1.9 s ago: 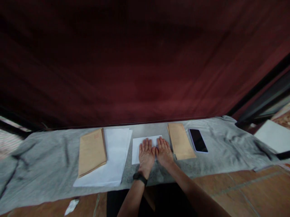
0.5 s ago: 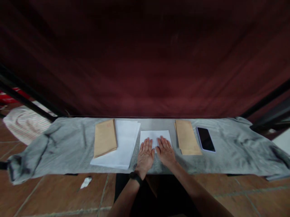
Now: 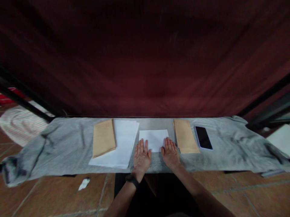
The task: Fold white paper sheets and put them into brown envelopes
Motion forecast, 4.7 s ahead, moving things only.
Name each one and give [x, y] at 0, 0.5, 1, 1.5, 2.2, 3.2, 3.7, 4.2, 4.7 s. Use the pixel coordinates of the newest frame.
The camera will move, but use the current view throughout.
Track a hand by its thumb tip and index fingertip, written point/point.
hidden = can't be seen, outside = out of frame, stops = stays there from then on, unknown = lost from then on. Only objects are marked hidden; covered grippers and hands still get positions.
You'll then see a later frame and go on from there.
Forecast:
left hand: [149, 151]/[146, 141] [148, 151]/[146, 141] [154, 139]/[153, 131] [147, 145]/[142, 136] [142, 145]/[139, 139] [143, 148]/[139, 139] [148, 147]/[146, 139] [153, 145]/[150, 137] [149, 147]/[148, 138]
right hand: [163, 148]/[166, 139] [156, 141]/[157, 134] [159, 142]/[159, 134] [158, 142]/[160, 134] [159, 142]/[160, 134] [161, 152]/[157, 156] [158, 148]/[156, 140] [158, 149]/[157, 141] [152, 145]/[149, 138]

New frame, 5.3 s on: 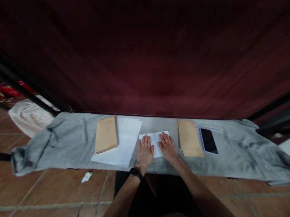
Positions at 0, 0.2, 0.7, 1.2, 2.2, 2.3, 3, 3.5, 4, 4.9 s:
left hand: [152, 147]/[150, 137] [152, 146]/[149, 137] [161, 146]/[159, 137] [159, 148]/[156, 138] [159, 148]/[156, 138] [159, 148]/[156, 138] [159, 148]/[155, 139] [159, 148]/[156, 139] [158, 148]/[156, 138] [157, 160]/[158, 149]
right hand: [160, 143]/[160, 135] [161, 143]/[162, 135] [163, 144]/[162, 136] [171, 143]/[172, 136] [188, 151]/[185, 150] [188, 151]/[185, 151] [187, 153]/[183, 151] [187, 152]/[183, 150] [174, 152]/[170, 146] [159, 142]/[158, 135]

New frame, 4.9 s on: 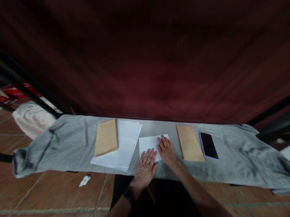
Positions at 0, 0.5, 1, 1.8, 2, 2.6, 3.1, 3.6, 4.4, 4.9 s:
folded white paper sheet: [155, 148] [155, 148] [155, 148] [154, 148] [155, 148] [157, 144] [159, 146] [159, 152] stops
left hand: [156, 164]/[157, 152] [154, 157]/[154, 147] [157, 156]/[157, 145] [148, 167]/[149, 157] [146, 164]/[149, 157] [149, 162]/[149, 153] [135, 151]/[136, 145] [169, 156]/[170, 148] [150, 153]/[149, 143] [153, 172]/[158, 161]
right hand: [158, 146]/[158, 139] [160, 148]/[159, 140] [160, 148]/[159, 141] [167, 155]/[166, 146] [170, 151]/[169, 143] [171, 144]/[170, 147] [168, 158]/[161, 155] [172, 171]/[163, 165] [170, 171]/[163, 164] [169, 172]/[163, 164]

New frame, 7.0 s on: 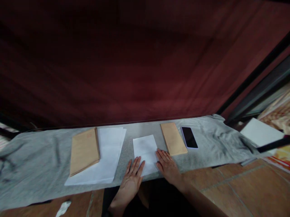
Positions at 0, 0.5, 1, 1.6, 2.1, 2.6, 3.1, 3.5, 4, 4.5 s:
left hand: [140, 175]/[145, 162] [152, 167]/[153, 154] [142, 168]/[140, 154] [136, 173]/[142, 163] [135, 174]/[138, 168] [133, 158]/[134, 159] [134, 152]/[133, 153] [134, 149]/[132, 151] stops
right hand: [158, 164]/[156, 153] [157, 175]/[153, 162] [157, 176]/[153, 161] [158, 170]/[153, 162] [160, 168]/[154, 166] [156, 154]/[155, 154] [154, 148]/[156, 145] [153, 146]/[156, 143] [153, 145]/[155, 142] [146, 153]/[147, 143]

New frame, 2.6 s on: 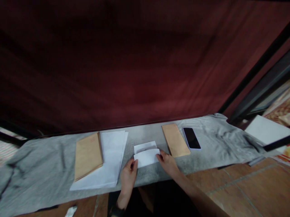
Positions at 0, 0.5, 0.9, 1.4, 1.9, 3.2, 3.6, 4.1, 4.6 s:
left hand: [136, 161]/[137, 162] [136, 155]/[135, 156] [136, 152]/[134, 154] [136, 152]/[134, 154] [136, 152]/[134, 153] [147, 155]/[139, 147] [144, 156]/[139, 147] [139, 158]/[135, 149] unknown
right hand: [158, 156]/[157, 156] [156, 150]/[158, 147] [155, 149]/[158, 145] [155, 148]/[157, 144] [148, 155]/[149, 146] [157, 152]/[156, 143] [148, 157]/[147, 148] [154, 153]/[153, 144] [154, 152]/[154, 144]

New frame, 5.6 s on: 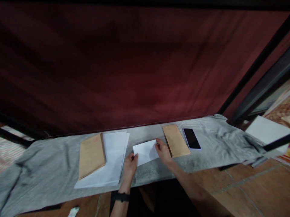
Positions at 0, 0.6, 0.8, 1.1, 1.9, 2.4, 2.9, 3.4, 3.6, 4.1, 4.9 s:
left hand: [138, 154]/[137, 159] [136, 155]/[137, 157] [136, 155]/[136, 157] [136, 154]/[135, 153] [145, 156]/[140, 148] [144, 157]/[141, 148] [147, 156]/[142, 148] [150, 159]/[150, 149] [150, 162]/[147, 151] [147, 164]/[143, 152] [146, 163]/[143, 152]
right hand: [156, 145]/[154, 140] [145, 156]/[145, 148] [149, 154]/[150, 145] [150, 154]/[152, 145] [151, 152]/[152, 145] [146, 155]/[147, 146] [153, 153]/[152, 145] [153, 154]/[153, 145] [153, 154]/[153, 145] [156, 155]/[155, 146] [154, 153]/[153, 145]

